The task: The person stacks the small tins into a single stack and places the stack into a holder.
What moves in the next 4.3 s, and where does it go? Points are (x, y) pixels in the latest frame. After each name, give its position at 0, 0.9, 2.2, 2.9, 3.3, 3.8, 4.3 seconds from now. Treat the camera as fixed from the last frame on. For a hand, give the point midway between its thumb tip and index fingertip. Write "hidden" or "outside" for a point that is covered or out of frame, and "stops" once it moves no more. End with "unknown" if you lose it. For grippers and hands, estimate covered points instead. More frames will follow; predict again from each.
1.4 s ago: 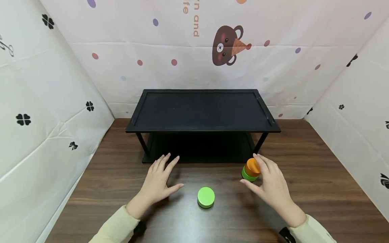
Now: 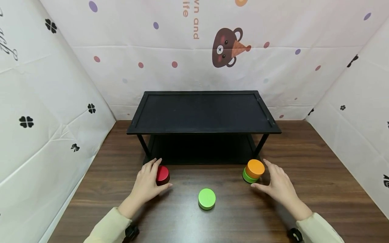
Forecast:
orange and green pair of tins: (253, 171) (253, 171) (251, 171) (247, 173) (243, 174) (241, 175) (238, 176)
right hand: (260, 174) (258, 177) (254, 177) (249, 179) (246, 180) (243, 182) (240, 183)

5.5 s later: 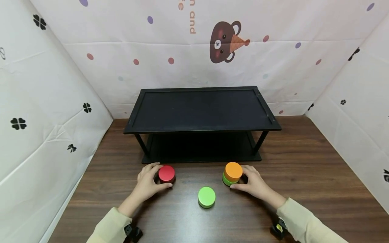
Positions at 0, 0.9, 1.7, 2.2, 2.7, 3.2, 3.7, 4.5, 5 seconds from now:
red round tin: (167, 175) (177, 178) (185, 174) (189, 172) (196, 171) (203, 169) (214, 167) (226, 162) (232, 161)
left hand: (168, 178) (178, 182) (188, 178) (193, 176) (199, 175) (207, 174) (218, 171) (230, 165) (236, 164)

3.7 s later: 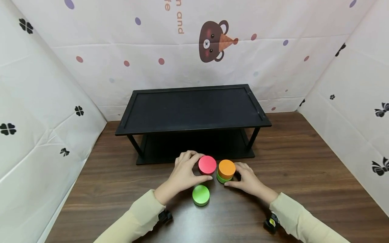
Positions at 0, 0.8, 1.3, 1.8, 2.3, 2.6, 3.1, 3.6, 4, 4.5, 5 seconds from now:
red round tin: (207, 165) (219, 160) (225, 159) (228, 163) stops
left hand: (210, 169) (222, 163) (228, 162) (232, 165) (231, 165) (231, 166) (223, 167) (214, 178) (208, 187) (203, 198) (202, 202)

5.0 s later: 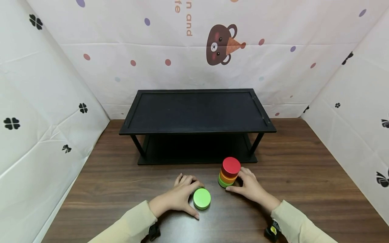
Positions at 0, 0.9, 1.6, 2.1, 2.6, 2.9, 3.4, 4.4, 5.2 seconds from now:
green round tin: (202, 199) (203, 200) (204, 202) (204, 200) (205, 198) (206, 192) (210, 183) (222, 168) (230, 162)
left hand: (204, 206) (205, 206) (206, 207) (206, 206) (208, 204) (209, 198) (214, 188) (225, 172) (234, 166)

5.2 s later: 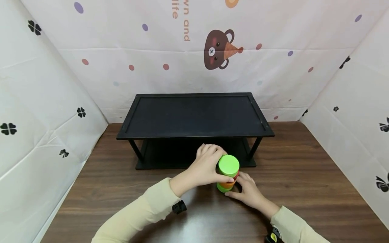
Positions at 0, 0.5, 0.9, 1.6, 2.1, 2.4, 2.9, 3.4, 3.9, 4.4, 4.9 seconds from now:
left hand: (232, 170) (235, 171) (234, 171) (234, 169) (227, 174) (222, 179) (219, 184) (219, 186) unknown

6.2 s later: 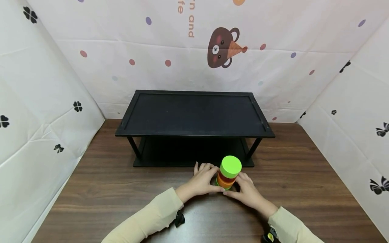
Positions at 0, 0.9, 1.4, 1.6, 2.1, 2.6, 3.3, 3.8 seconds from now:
red round tin: (228, 178) (228, 178) (227, 179) (228, 179) (226, 182) (225, 184) stops
green round tin: (231, 166) (230, 166) (230, 167) (230, 168) (229, 170) (228, 172) stops
orange and green pair of tins: (226, 184) (225, 184) (225, 185) (225, 186) (224, 188) (223, 190) stops
left hand: (225, 182) (225, 183) (224, 184) (224, 185) (223, 187) (223, 189) stops

